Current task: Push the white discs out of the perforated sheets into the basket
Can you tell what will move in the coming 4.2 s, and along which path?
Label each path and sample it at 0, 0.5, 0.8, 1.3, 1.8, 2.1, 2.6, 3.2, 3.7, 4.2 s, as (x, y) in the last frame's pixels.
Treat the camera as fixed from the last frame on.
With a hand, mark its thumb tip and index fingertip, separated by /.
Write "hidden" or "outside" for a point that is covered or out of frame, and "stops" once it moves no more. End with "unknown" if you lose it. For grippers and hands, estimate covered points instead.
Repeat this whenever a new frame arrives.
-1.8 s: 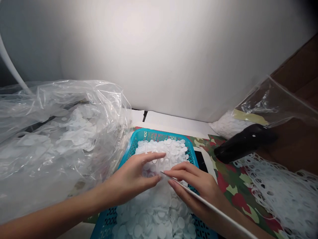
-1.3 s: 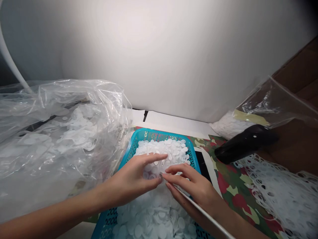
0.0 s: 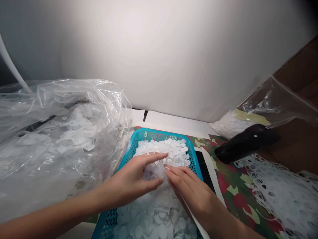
white craft knife: (193, 215) (224, 199) (222, 197) (214, 201) (201, 211) (209, 208) (194, 213) (211, 199) (221, 199) (228, 189)
left hand: (161, 179)/(169, 156) (159, 180)/(167, 155) (160, 179)/(168, 154) (160, 180)/(168, 155) (160, 183)/(171, 158) (160, 181)/(169, 155) (160, 180)/(167, 154) (157, 179)/(166, 154) (160, 178)/(166, 153) (151, 163)/(162, 152)
right hand: (177, 185)/(164, 172) (192, 170)/(183, 163) (181, 175)/(173, 175) (176, 179)/(168, 178) (175, 180)/(164, 176) (183, 181)/(170, 172) (174, 184)/(163, 171) (184, 169)/(174, 162) (185, 168)/(178, 158) (188, 170)/(183, 173)

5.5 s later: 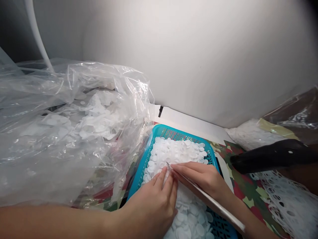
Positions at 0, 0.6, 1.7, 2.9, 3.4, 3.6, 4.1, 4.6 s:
white craft knife: (205, 195) (200, 196) hidden (210, 193) (209, 195) (205, 197) (198, 200) (200, 206)
translucent perforated disc sheet: (176, 181) (176, 182) (176, 174) (179, 186) (179, 187) (180, 187) (179, 189) (179, 187)
blue plastic basket of white discs: (175, 186) (175, 186) (175, 186) (180, 191) stops
left hand: (179, 207)/(179, 181) (175, 204)/(178, 181) (174, 208)/(179, 182) (175, 212)/(181, 189) (176, 212)/(181, 190) (175, 212)/(180, 189) (171, 217)/(174, 197) (170, 219)/(179, 192)

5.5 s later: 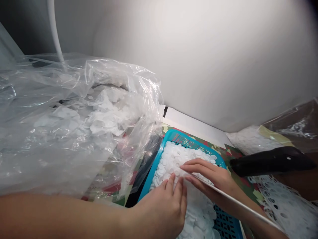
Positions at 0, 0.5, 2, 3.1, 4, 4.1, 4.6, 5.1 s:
white craft knife: (229, 199) (218, 201) (210, 210) (217, 212) (214, 205) (218, 199) (234, 205) (222, 216)
translucent perforated disc sheet: (188, 187) (188, 194) (189, 194) (189, 198) (187, 185) (187, 182) (190, 196) (191, 204)
blue plastic basket of white discs: (186, 191) (186, 192) (186, 192) (186, 192) (185, 193) (186, 193) (187, 197) (187, 198)
left hand: (184, 209)/(187, 188) (182, 209)/(185, 190) (181, 212)/(187, 191) (181, 212)/(185, 192) (181, 213)/(187, 192) (181, 213)/(187, 194) (185, 218)/(188, 198) (184, 219)/(188, 198)
right hand: (189, 175)/(182, 171) (184, 185)/(174, 180) (188, 184)/(173, 175) (187, 188)/(173, 181) (192, 177)/(179, 167) (194, 168)/(183, 159) (197, 186)/(189, 181) (194, 197)/(183, 189)

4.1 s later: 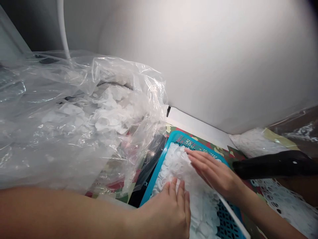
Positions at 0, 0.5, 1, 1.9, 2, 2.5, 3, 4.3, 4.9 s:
white craft knife: (222, 200) (238, 206) (226, 217) (221, 230) (220, 228) (224, 230) (223, 222) (229, 212) (231, 198)
translucent perforated disc sheet: (190, 182) (193, 196) (194, 204) (195, 211) (195, 210) (195, 208) (193, 198) (191, 192) (193, 193)
left hand: (183, 213)/(189, 194) (187, 217)/(190, 197) (186, 218)/(190, 198) (186, 218)/(190, 198) (185, 218)/(190, 199) (184, 219)/(191, 198) (185, 218)/(190, 199) (187, 218)/(189, 200) (188, 219)/(188, 202)
right hand: (197, 168)/(187, 159) (201, 186)/(192, 181) (198, 197)/(186, 189) (201, 205)/(185, 192) (198, 202)/(183, 190) (201, 199)/(183, 185) (204, 192)/(188, 177) (200, 187)/(186, 174) (196, 180)/(184, 175)

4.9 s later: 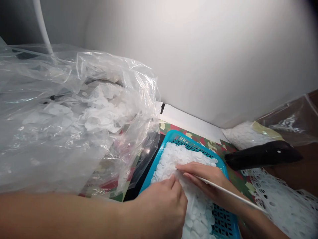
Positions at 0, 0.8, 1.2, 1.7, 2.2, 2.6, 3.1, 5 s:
white craft knife: (222, 189) (227, 185) (229, 200) (227, 201) (217, 204) (214, 204) (216, 206) (244, 178)
translucent perforated disc sheet: (187, 187) (182, 188) (179, 187) (178, 186) (178, 186) (178, 187) (178, 186) (182, 177)
blue plastic basket of white discs: (184, 193) (186, 186) (183, 183) stops
left hand: (182, 212)/(182, 196) (174, 168)/(170, 173) (169, 165)/(167, 171) (162, 164)/(166, 169) (165, 165)/(169, 171) (170, 167)/(166, 175) (166, 164)/(171, 168) unknown
right hand: (189, 174)/(178, 170) (194, 173)/(186, 177) (192, 176)/(181, 176) (190, 177)/(184, 180) (189, 180)/(180, 180) (187, 180)/(179, 180) (188, 180)/(179, 178) (210, 178)/(198, 174)

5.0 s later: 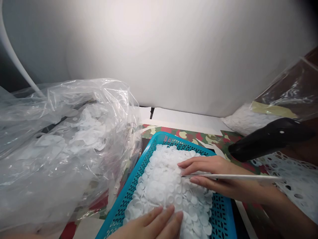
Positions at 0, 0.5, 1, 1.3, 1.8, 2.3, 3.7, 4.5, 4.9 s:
white craft knife: (232, 177) (248, 178) (245, 187) (248, 199) (236, 213) (227, 221) (240, 212) (227, 180) (226, 188)
translucent perforated disc sheet: (165, 186) (176, 194) (180, 193) (183, 194) (184, 194) (184, 195) (179, 190) (170, 183) (170, 183)
blue plastic basket of white discs: (172, 191) (172, 191) (172, 191) (172, 191) (172, 191) (172, 191) (172, 191) (161, 187) (164, 186)
right hand: (194, 182)/(183, 179) (200, 185)/(191, 184) (191, 181)/(186, 183) (200, 190)/(194, 192) (199, 192)/(187, 193) (197, 197)/(188, 195) (203, 175)/(190, 171) (188, 175)/(181, 172) (188, 184)/(180, 182)

